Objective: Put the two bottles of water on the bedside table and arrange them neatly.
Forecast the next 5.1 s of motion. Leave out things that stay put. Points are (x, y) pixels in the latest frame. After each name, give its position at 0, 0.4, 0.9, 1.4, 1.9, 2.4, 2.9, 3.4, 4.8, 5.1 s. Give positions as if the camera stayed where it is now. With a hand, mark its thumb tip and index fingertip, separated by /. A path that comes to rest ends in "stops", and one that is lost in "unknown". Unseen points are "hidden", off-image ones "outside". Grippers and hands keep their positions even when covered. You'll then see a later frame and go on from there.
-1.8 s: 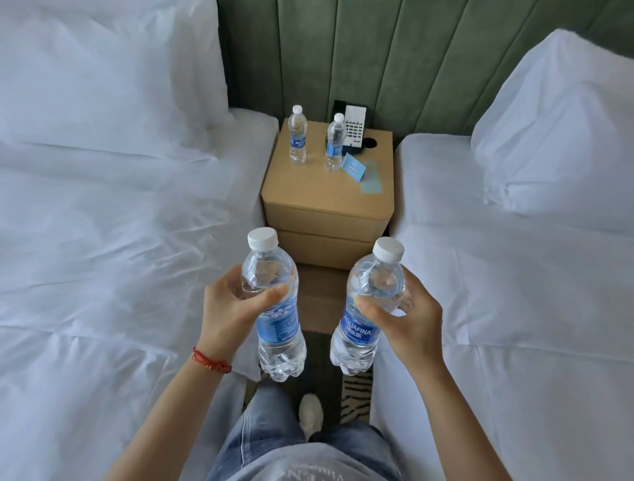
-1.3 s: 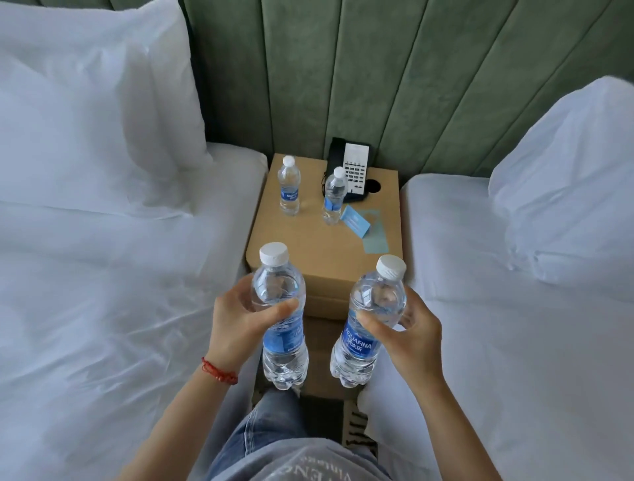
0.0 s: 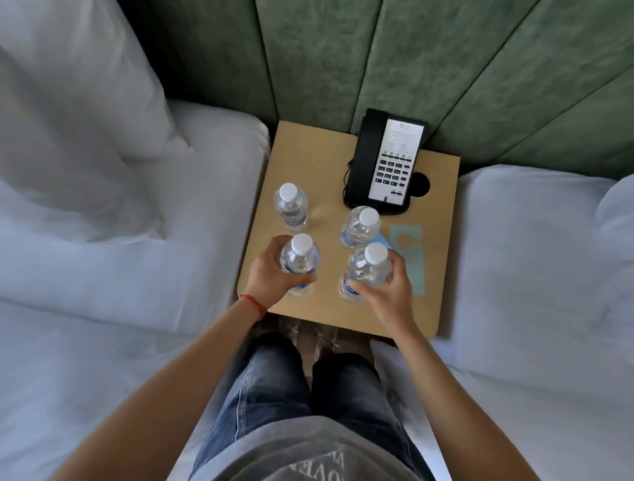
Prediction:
clear water bottle with blue label: (299, 263) (298, 257) (292, 263) (289, 277) stops
clear water bottle with blue label: (365, 271) (356, 270) (354, 279) (355, 286) stops
clear water bottle with blue label: (291, 206) (291, 206) (291, 206) (291, 206) (291, 206) (291, 206) (291, 207) (292, 190) (305, 119) (305, 118)
clear water bottle with blue label: (360, 227) (360, 227) (360, 227) (360, 227) (360, 227) (360, 227) (359, 226) (348, 204) (347, 126) (343, 126)
left hand: (315, 278)/(297, 242) (311, 274)/(293, 239) (305, 282)/(287, 248) (301, 300)/(283, 262) (304, 288)/(285, 255) (289, 223)/(275, 207) (298, 204)/(286, 183) (297, 176)/(289, 159) (308, 109)/(303, 90) (309, 111)/(303, 92)
right hand: (348, 281)/(374, 250) (337, 281)/(364, 254) (334, 294)/(360, 265) (334, 304)/(364, 275) (341, 294)/(369, 264) (363, 230)/(386, 208) (356, 225)/(368, 206) (341, 187)/(350, 176) (339, 117)/(353, 100) (328, 114)/(351, 104)

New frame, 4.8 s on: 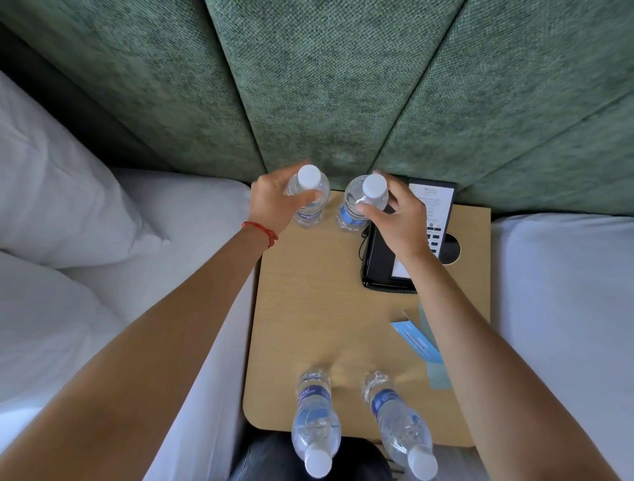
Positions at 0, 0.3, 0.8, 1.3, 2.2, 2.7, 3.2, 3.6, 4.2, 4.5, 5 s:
clear water bottle with blue label: (308, 195) (308, 195) (310, 196) (311, 196) (318, 182) stops
clear water bottle with blue label: (363, 202) (359, 204) (356, 204) (355, 203) (360, 184) stops
left hand: (316, 196)/(305, 169) (317, 198)/(306, 171) (316, 203)/(305, 172) (317, 204)/(304, 168) (323, 186)/(311, 156) (324, 187)/(306, 158) (323, 188)/(308, 158) (323, 188)/(309, 158) (323, 187)/(310, 156) (321, 188)/(308, 156) (317, 230)/(309, 214)
right hand: (358, 206)/(372, 179) (344, 205)/(370, 185) (347, 218)/(368, 188) (343, 220)/(366, 181) (351, 196)/(368, 162) (350, 189)/(369, 158) (344, 188)/(378, 173) (349, 193)/(374, 173) (347, 196)/(368, 167) (347, 197)/(368, 170) (369, 236)/(383, 212)

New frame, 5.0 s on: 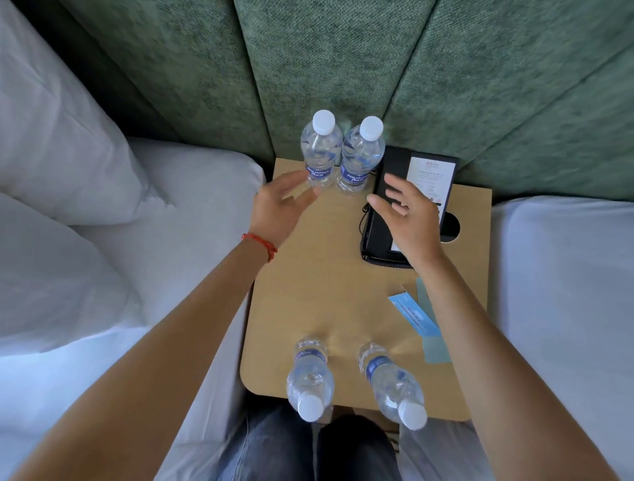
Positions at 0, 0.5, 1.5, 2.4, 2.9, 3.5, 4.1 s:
clear water bottle with blue label: (310, 377) (310, 377) (307, 351) (306, 199) (310, 196) (311, 193) (308, 191)
clear water bottle with blue label: (391, 384) (391, 384) (382, 360) (353, 207) (355, 201) stops
left hand: (318, 189)/(310, 175) (330, 345)/(330, 327) (314, 367)/(300, 334) (312, 191)/(303, 170) (314, 196)/(308, 170) (310, 198)/(313, 163) (310, 203)/(303, 166)
right hand: (368, 197)/(384, 176) (392, 342)/(390, 321) (381, 374)/(390, 346) (349, 201)/(359, 182) (350, 197)/(361, 175) (350, 203)/(362, 180) (348, 210)/(362, 179)

